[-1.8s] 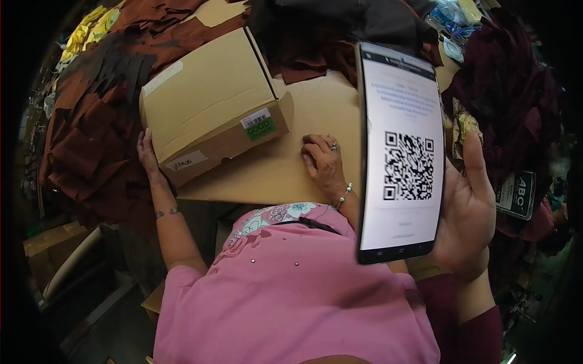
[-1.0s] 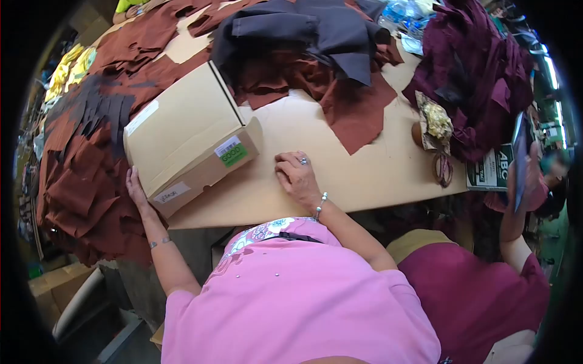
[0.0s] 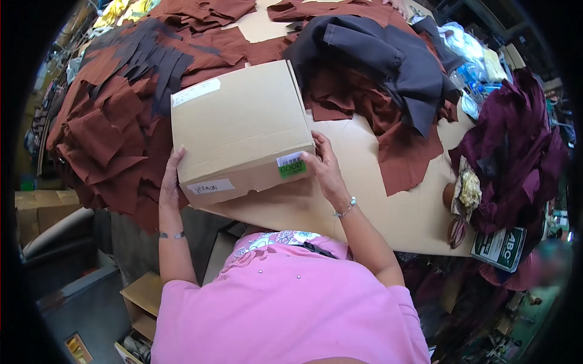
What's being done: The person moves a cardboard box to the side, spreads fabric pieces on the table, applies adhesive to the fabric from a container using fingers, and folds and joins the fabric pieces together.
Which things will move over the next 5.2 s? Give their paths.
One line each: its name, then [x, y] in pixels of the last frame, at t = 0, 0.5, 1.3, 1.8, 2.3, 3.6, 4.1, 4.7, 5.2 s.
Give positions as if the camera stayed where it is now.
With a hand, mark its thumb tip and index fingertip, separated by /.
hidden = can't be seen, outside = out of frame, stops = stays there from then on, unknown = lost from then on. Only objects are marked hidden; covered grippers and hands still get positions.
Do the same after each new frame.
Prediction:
cardboard box with green label: [242, 132] [220, 46] [245, 28] [250, 22] stops
charcoal and rust-brown garment: [369, 77] [369, 77] [369, 77] [369, 77] [369, 77] [370, 93] [384, 68] [362, 94] [360, 91]
left hand: [177, 148]/[188, 144] [158, 95]/[175, 83] [220, 40]/[195, 64] [225, 42]/[208, 55] [272, 145]/[272, 131] [294, 106]/[288, 91] [225, 4]/outside [321, 152]/[341, 137] [311, 132]/[314, 121]
right hand: [301, 153]/[310, 132] [315, 128]/[317, 110] [322, 176]/[322, 167] [322, 178]/[322, 168] [365, 180]/[367, 174] [394, 183]/[402, 178] [451, 176]/[456, 167] [397, 185]/[404, 179] [396, 185]/[403, 180]

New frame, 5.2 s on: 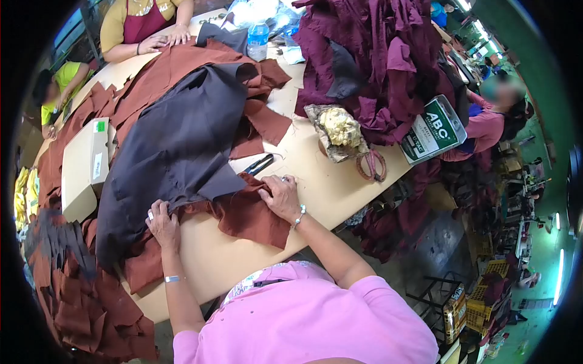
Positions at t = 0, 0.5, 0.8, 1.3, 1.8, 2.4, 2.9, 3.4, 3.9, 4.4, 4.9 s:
charcoal and rust-brown garment: [182, 147] [180, 155] [180, 154] [180, 154] [180, 154] [180, 154] [181, 165] [176, 159] stops
left hand: [171, 214]/[166, 205] [174, 214]/[167, 205] [174, 214]/[167, 204] [173, 214]/[166, 204] [173, 214]/[167, 204] [173, 212]/[168, 203] [167, 219]/[164, 202] [209, 238]/[207, 221] [248, 305]/[247, 303] [263, 308]/[258, 304] [259, 296]/[254, 292]
right hand: [261, 192]/[263, 183] [278, 205]/[278, 187] [353, 299]/[357, 298] [348, 318]/[353, 320] [346, 321]/[352, 325] [311, 233]/[314, 222] [255, 194]/[261, 189] [248, 198]/[253, 196] [254, 206]/[255, 201] stops

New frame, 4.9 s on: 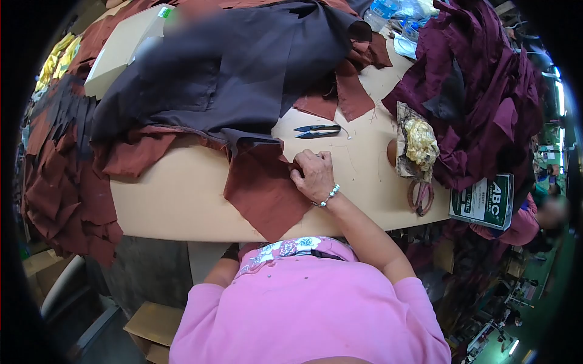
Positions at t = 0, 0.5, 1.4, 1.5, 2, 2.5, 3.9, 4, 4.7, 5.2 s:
charcoal and rust-brown garment: [232, 80] [232, 80] [232, 80] [232, 80] [232, 80] [232, 80] [232, 80] [232, 80] [225, 71] [238, 62]
left hand: [240, 253]/[238, 247] [220, 261]/[217, 254] [197, 247]/[193, 238] [195, 240]/[192, 232] [194, 213]/[193, 204] [186, 240]/[190, 229] [185, 224]/[184, 211] [188, 221]/[188, 207] [221, 148]/[224, 136] [229, 113]/[232, 93]
right hand: [293, 171]/[297, 166] [291, 170]/[296, 165] [290, 170]/[296, 165] [288, 169]/[295, 165] [287, 166]/[295, 164] [290, 145]/[298, 136] [280, 158]/[283, 148] [277, 161]/[281, 150] [276, 159]/[282, 156] [270, 141]/[275, 141]

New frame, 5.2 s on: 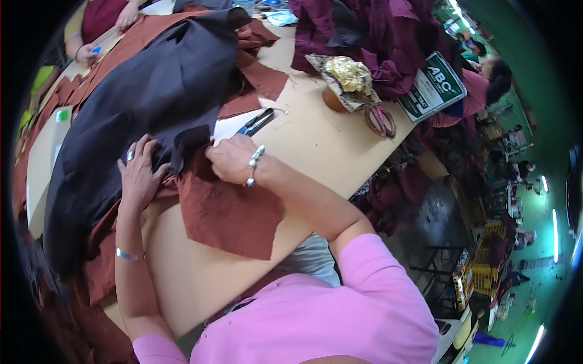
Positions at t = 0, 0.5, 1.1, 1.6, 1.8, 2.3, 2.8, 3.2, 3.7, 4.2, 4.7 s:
charcoal and rust-brown garment: [146, 123] [140, 120] [139, 126] [141, 123] [141, 123] [138, 130] [136, 130] [135, 133] [140, 119] stops
left hand: [163, 166]/[155, 144] [127, 158]/[123, 149] [115, 153]/[115, 152] [109, 153]/[111, 149] [112, 149]/[114, 145] [142, 193]/[143, 197] [121, 181]/[134, 164] [124, 185]/[135, 172] [113, 183]/[132, 164] [136, 182]/[138, 164] [135, 174]/[134, 168]
right hand: [216, 163]/[221, 161] [202, 174]/[209, 167] [196, 173]/[197, 158] [193, 174]/[190, 153] [179, 170]/[174, 153] [168, 135]/[160, 146] [168, 149]/[157, 146] [171, 147]/[164, 146] [169, 158]/[161, 154] [171, 162]/[169, 157] [180, 155]/[182, 153]

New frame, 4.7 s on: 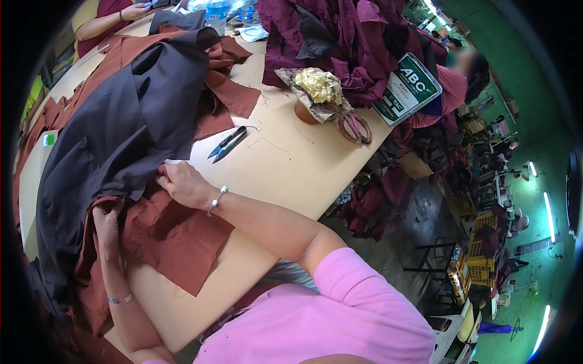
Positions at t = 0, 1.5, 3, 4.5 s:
left hand: [119, 198]/[118, 192] [126, 201]/[127, 198] [125, 203]/[126, 198] [126, 204]/[119, 207]
right hand: [159, 179]/[161, 176] [162, 188]/[170, 187] [162, 191]/[167, 189] [167, 187]/[171, 186]

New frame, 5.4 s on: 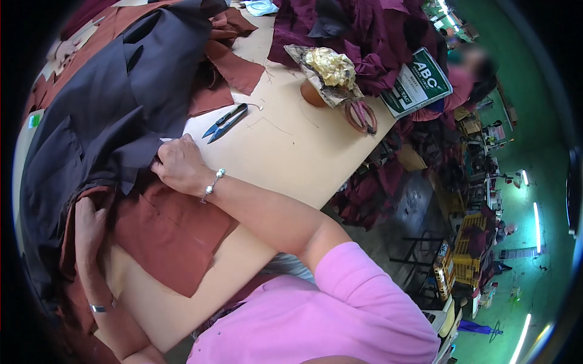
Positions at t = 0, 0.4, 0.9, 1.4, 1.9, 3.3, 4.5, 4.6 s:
left hand: [105, 198]/[97, 197] [137, 213]/[133, 190] [156, 219]/[144, 182] [148, 220]/[142, 195] stops

